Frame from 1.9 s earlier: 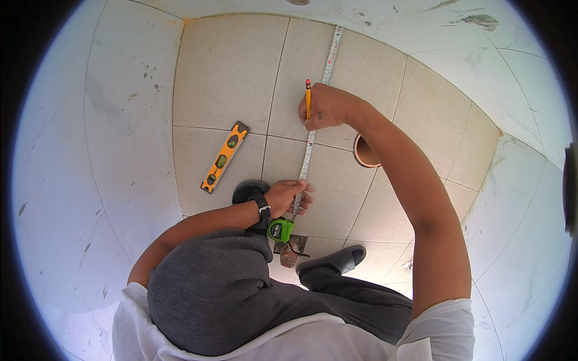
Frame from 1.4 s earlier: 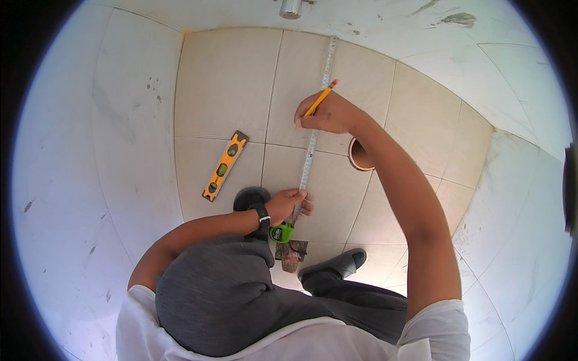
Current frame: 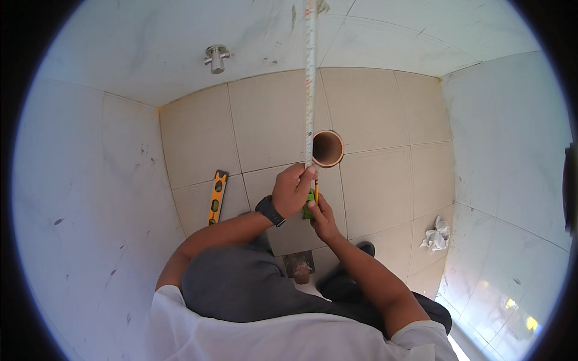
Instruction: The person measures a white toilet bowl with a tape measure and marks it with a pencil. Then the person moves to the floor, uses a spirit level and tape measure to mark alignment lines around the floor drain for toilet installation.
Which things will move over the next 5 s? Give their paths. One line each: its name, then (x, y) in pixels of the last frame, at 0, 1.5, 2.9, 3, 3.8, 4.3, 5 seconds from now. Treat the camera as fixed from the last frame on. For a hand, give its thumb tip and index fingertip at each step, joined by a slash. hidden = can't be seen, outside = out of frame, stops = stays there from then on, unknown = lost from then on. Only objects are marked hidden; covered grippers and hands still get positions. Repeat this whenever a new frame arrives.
yellow spirit level: (217, 200) (244, 177) (273, 151) stops
green tape measure: (309, 206) (395, 212) stops
yellow pencil: (316, 192) (379, 170) (303, 138) stops
left hand: (312, 169)/(315, 170) (238, 195)/(235, 174) (251, 165)/(249, 148) (251, 166)/(249, 148) (251, 166)/(252, 148) (250, 166)/(256, 152) (250, 166)/(255, 154)
right hand: (309, 205)/(306, 194) (375, 181)/(384, 172) (312, 154)/(307, 141) stops

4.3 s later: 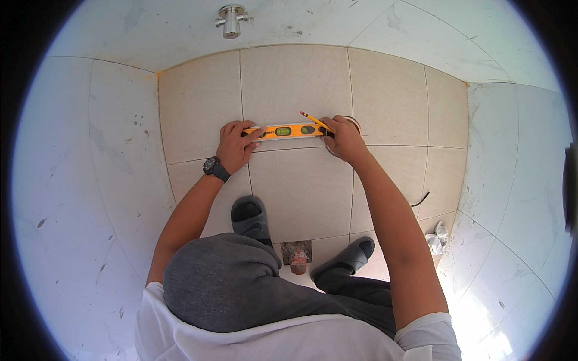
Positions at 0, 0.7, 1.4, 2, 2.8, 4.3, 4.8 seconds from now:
yellow spirit level: (284, 132) (283, 131) (284, 132) (283, 132) (282, 132) (289, 132) (370, 189)
yellow pencil: (317, 121) (317, 121) (335, 110) (293, 153) (312, 159) (379, 139) (467, 143)
left hand: (255, 144)/(263, 129) (255, 144)/(263, 131) (268, 134)/(262, 131) (270, 133)/(269, 120) (268, 133)/(269, 118) (285, 142)/(289, 133) (342, 191)/(347, 186)

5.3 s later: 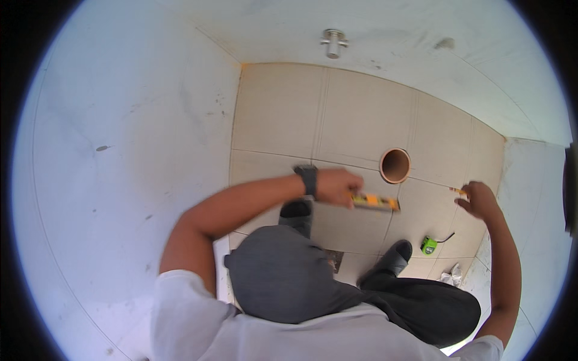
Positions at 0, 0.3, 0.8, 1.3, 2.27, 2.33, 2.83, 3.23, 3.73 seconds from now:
yellow spirit level: (365, 200) (396, 143) (425, 164) stops
yellow pencil: (459, 191) (461, 152) (444, 167) (449, 168) (451, 173) (450, 173) stops
left hand: (351, 208)/(353, 193) (387, 152)/(392, 135) (415, 163)/(418, 153) (397, 166)/(406, 152) stops
right hand: (458, 200)/(465, 192) (455, 174)/(459, 151) (442, 178)/(443, 163) (445, 179)/(447, 163) stops

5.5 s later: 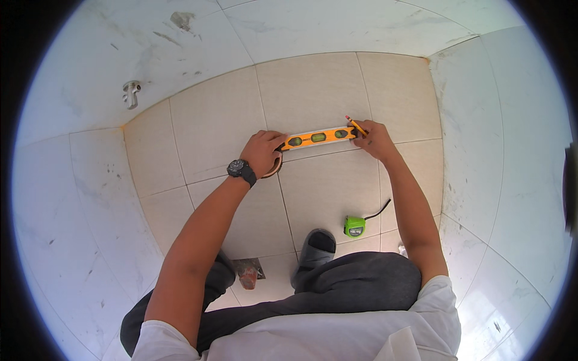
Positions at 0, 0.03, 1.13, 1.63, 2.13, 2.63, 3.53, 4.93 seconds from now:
yellow spirit level: (318, 137) (318, 137) (318, 134) (321, 134) (320, 134) (318, 135) (317, 136) (333, 128)
yellow pencil: (358, 126) (358, 126) (356, 124) (380, 123) (312, 153) (347, 149) (343, 154) (386, 156)
left hand: (278, 154)/(289, 136) (278, 154)/(289, 136) (297, 142)/(300, 139) (305, 138)/(307, 135) (310, 140)/(307, 136) (305, 139)/(311, 137) (310, 138)/(306, 134) (331, 134)/(325, 131)
right hand: (354, 142)/(351, 124) (354, 142)/(351, 124) (353, 139)/(351, 121) (374, 117)/(375, 123) (309, 154)/(307, 151) (343, 148)/(342, 147) (340, 152)/(339, 151) (390, 145)/(386, 158)

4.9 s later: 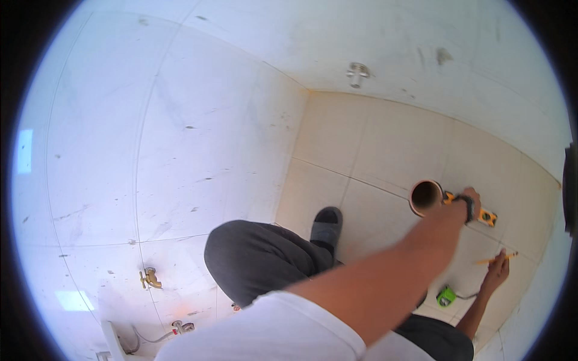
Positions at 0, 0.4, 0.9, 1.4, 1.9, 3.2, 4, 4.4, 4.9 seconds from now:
yellow spirit level: (475, 210) (478, 212) (475, 212) (374, 161) (365, 159) (443, 178) (392, 212) (388, 224) (373, 222)
green tape measure: (445, 296) (445, 296) (445, 296) (475, 295) (497, 198) (463, 177) (484, 240) (488, 227) (485, 229)
yellow pencil: (497, 258) (488, 268) (493, 252) (500, 227) (506, 186) (462, 155) (485, 238) (489, 225) (487, 226)
left hand: (471, 215)/(467, 209) (473, 218)/(470, 208) (461, 211)/(467, 208) (370, 172)/(367, 157) (359, 165)/(361, 157) (451, 183)/(445, 178) (403, 214)/(398, 213) (394, 228)/(381, 219) (404, 200)/(404, 189)
right hand: (504, 251)/(495, 260) (493, 256)/(490, 269) (433, 306)/(457, 290) (480, 301)/(474, 287) (489, 215)/(503, 202) (455, 173)/(460, 174) (478, 240)/(486, 243) (483, 226)/(489, 230) (480, 228)/(486, 230)

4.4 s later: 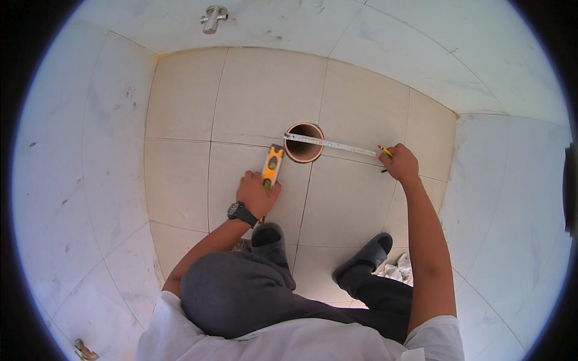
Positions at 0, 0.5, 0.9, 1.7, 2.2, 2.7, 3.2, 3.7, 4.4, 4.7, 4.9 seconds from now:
yellow spirit level: (268, 181) (250, 185) stops
green tape measure: (387, 154) (384, 157) (385, 160) (384, 157) (382, 158) (384, 157) (376, 162) (385, 164) stops
yellow pencil: (386, 152) (383, 153) (384, 156) (384, 149) (385, 152) (388, 142) (372, 150) (334, 139) (336, 136) stops
left hand: (277, 183)/(258, 178) (278, 150)/(275, 138) (285, 136)/(281, 135) stops
right hand: (379, 154)/(387, 156) (377, 157)/(383, 158) (376, 169)/(385, 162) (374, 163)/(383, 153) (374, 160)/(385, 149) (373, 160)/(389, 141) (364, 163)/(374, 147) (333, 146)/(334, 141) stops

